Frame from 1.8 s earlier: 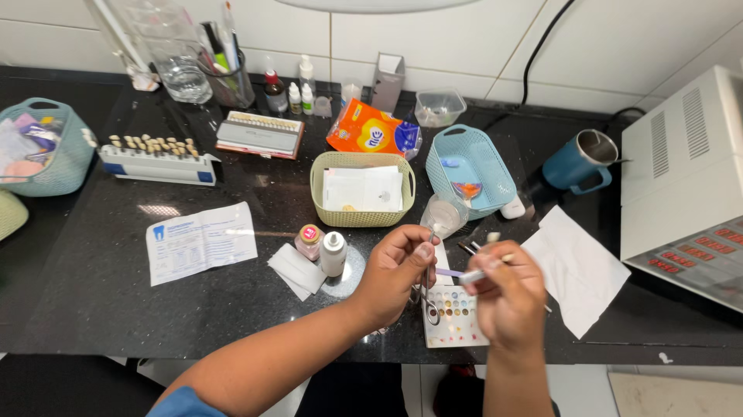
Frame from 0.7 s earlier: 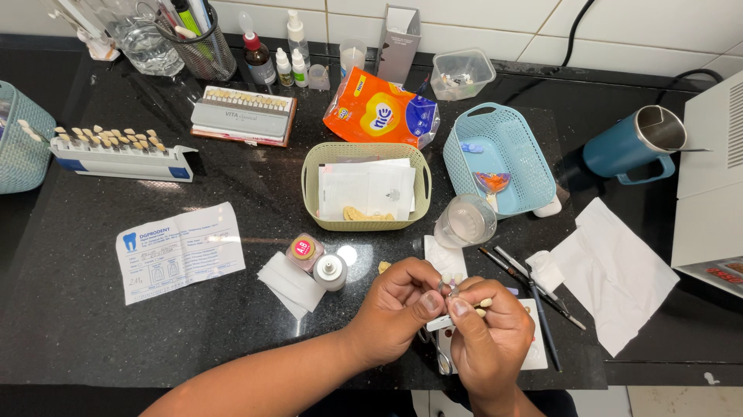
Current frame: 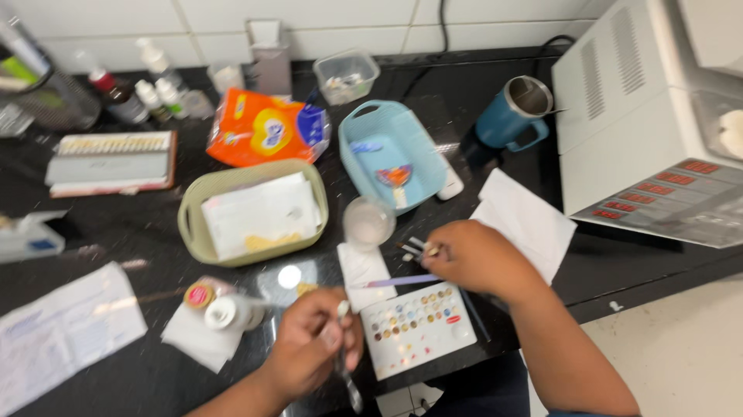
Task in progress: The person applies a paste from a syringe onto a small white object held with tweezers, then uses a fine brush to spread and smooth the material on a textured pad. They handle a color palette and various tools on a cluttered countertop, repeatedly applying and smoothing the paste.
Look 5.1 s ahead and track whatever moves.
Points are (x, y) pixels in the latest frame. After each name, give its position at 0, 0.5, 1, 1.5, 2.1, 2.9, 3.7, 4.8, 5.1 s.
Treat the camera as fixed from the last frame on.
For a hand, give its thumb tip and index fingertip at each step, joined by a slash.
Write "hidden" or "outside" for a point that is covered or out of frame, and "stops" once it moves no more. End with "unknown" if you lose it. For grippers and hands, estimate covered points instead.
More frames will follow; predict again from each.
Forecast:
metal locking tweezers with white dental crown: (345, 361) (347, 337) (342, 334) (340, 329) (338, 322) (347, 342) (341, 336) (347, 335) (347, 326)
bunch of tooth shade tabs: (427, 250) (410, 251) stops
beige honeycomb firing pad: (731, 133) (731, 133) (731, 133) (731, 133) (731, 133) outside (604, 239) (488, 304) (488, 304)
left hand: (335, 331)/(339, 325) (341, 322)/(346, 320) (334, 309)/(344, 310) unknown
right hand: (428, 266)/(434, 259) (420, 264)/(421, 250) (499, 312)/(497, 291) (462, 266)/(459, 253) (424, 364)/(412, 354) (709, 124)/outside (589, 262)/(665, 243) (508, 340)/(562, 285) (457, 279)/(464, 243)

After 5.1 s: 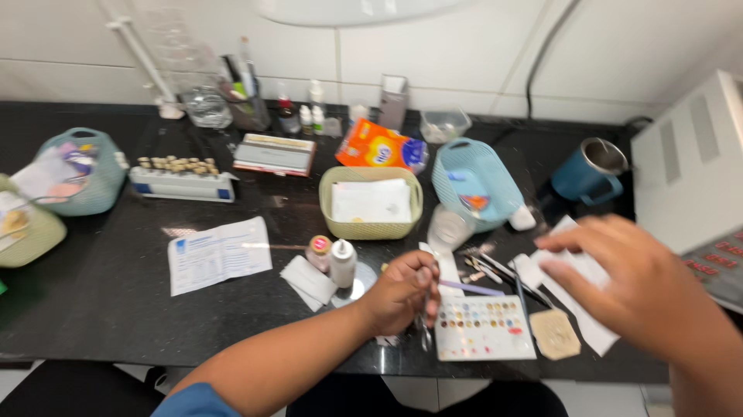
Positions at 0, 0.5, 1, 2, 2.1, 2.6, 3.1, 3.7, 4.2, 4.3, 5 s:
metal locking tweezers with white dental crown: (427, 306) (438, 283) (435, 291) (430, 309) (431, 316) (420, 328) (428, 342) (438, 336) (444, 332) (443, 329) (446, 298)
white paste syringe: hidden hidden (244, 99) (351, 70) (419, 102) (633, 306) (542, 372) (498, 384) (502, 367) (498, 365) (663, 399)
left hand: (425, 273)/(433, 274) (433, 278)/(438, 285) (440, 271)/(446, 275) (434, 279)/(439, 282) (430, 280)/(435, 284) (415, 295)/(422, 298) (444, 329)/(451, 341) (480, 344)/(478, 342) (483, 337)/(476, 340) (481, 334)/(475, 337) (475, 307)/(469, 307)
right hand: (539, 268)/(548, 245) (285, 98)/(278, 89) (244, 90)/(249, 84) (400, 51)/(394, 51) (475, 85)/(467, 86) (721, 288)/(700, 286) (574, 329)/(550, 317) (507, 379)/(472, 382) (504, 372)/(487, 369) (508, 372)/(488, 372) outside/(647, 378)

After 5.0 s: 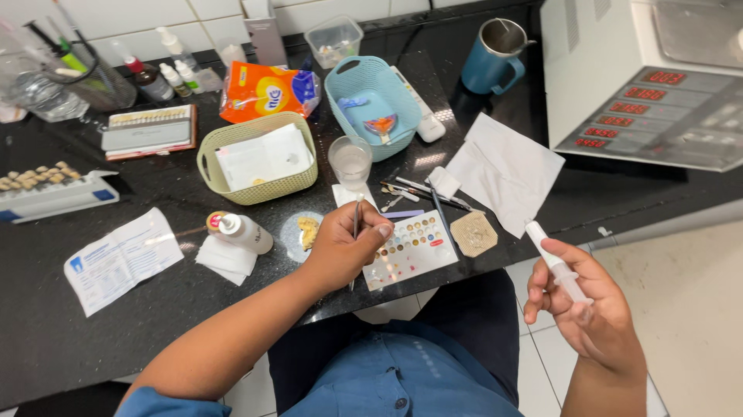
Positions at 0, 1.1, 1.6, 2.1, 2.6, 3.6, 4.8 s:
metal locking tweezers with white dental crown: (356, 228) (347, 241) (347, 242) (343, 239) (336, 233) (335, 232) (384, 234)
white paste syringe: (557, 265) (522, 251) (524, 248) (455, 256) (407, 252) (401, 256) (51, 39)
left hand: (385, 229)/(381, 231) (375, 243)/(372, 247) (375, 246)/(372, 248) (373, 230)/(378, 230) (365, 224)/(370, 225) (362, 227)/(364, 231) (389, 218)/(398, 235)
right hand: (586, 299)/(546, 250) (567, 254)/(535, 247) (568, 259)/(542, 250) (472, 283)/(461, 256) (402, 264)/(406, 247) (409, 264)/(393, 270) (36, 31)/(42, 11)

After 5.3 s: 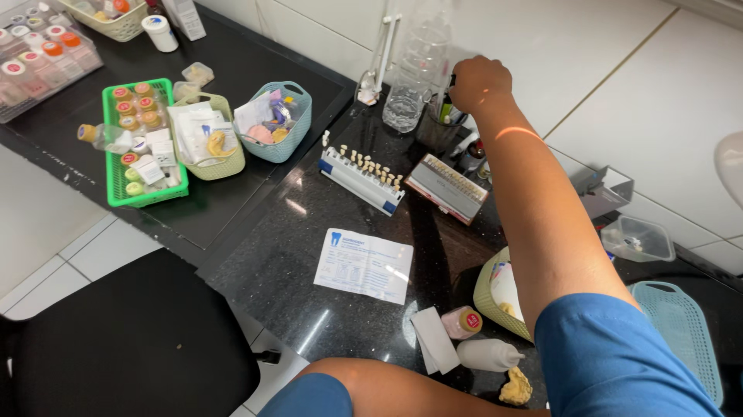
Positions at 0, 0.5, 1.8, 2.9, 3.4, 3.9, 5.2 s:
black and lime-green syringe: (447, 102) (473, 56) outside outside outside outside outside
small black syringe cap: hidden (440, 76) outside hidden hidden hidden hidden
right hand: (450, 89)/(457, 79) (501, 26)/(506, 19) outside outside outside outside outside

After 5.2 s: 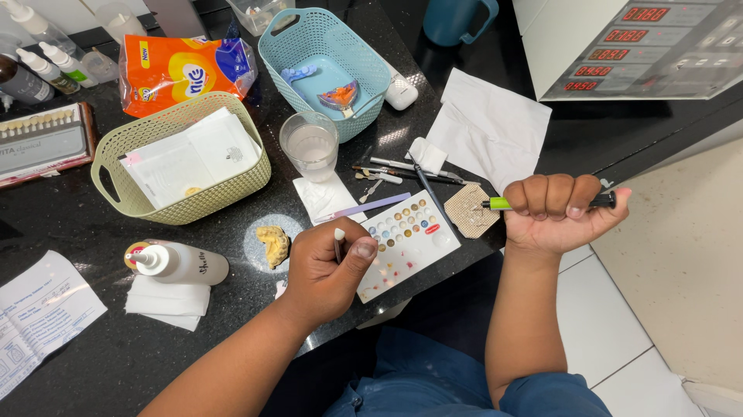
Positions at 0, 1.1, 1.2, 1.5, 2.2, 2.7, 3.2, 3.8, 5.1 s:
black and lime-green syringe: (548, 202) (548, 203) (548, 203) (546, 204) (547, 204) (546, 203) (549, 202) (548, 205) (472, 210)
left hand: (372, 243)/(370, 255) (371, 242)/(367, 255) (371, 242)/(367, 255) (371, 243)/(368, 256) (371, 243)/(368, 256) (370, 243)/(368, 256) (371, 244)/(369, 256) (371, 245)/(369, 257) (381, 266)/(384, 255)
right hand: (631, 192)/(570, 219) (630, 192)/(570, 217) (631, 192)/(571, 217) (631, 194)/(569, 218) (631, 194)/(569, 218) (632, 192)/(569, 217) (632, 193)/(570, 217) (634, 198)/(570, 220) (551, 175)/(507, 224)

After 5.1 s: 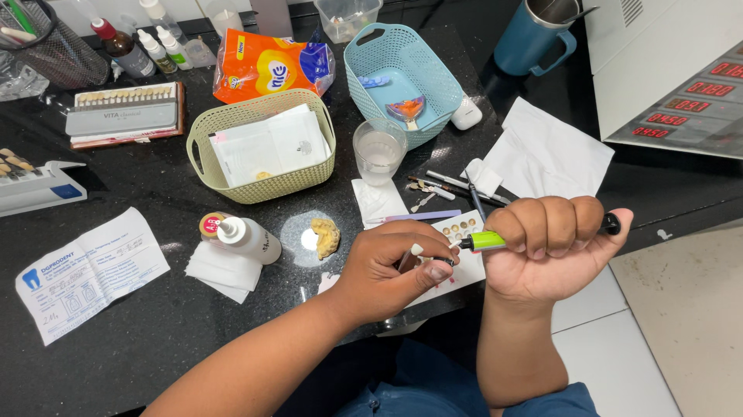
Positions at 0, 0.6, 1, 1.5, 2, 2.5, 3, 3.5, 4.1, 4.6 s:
black and lime-green syringe: (537, 233) (550, 217) (546, 224) (537, 217) stops
right hand: (629, 209)/(575, 251) (642, 191)/(585, 233) (641, 194)/(582, 235) (621, 176)/(573, 227) (624, 179)/(573, 229) (627, 184)/(575, 232) stops

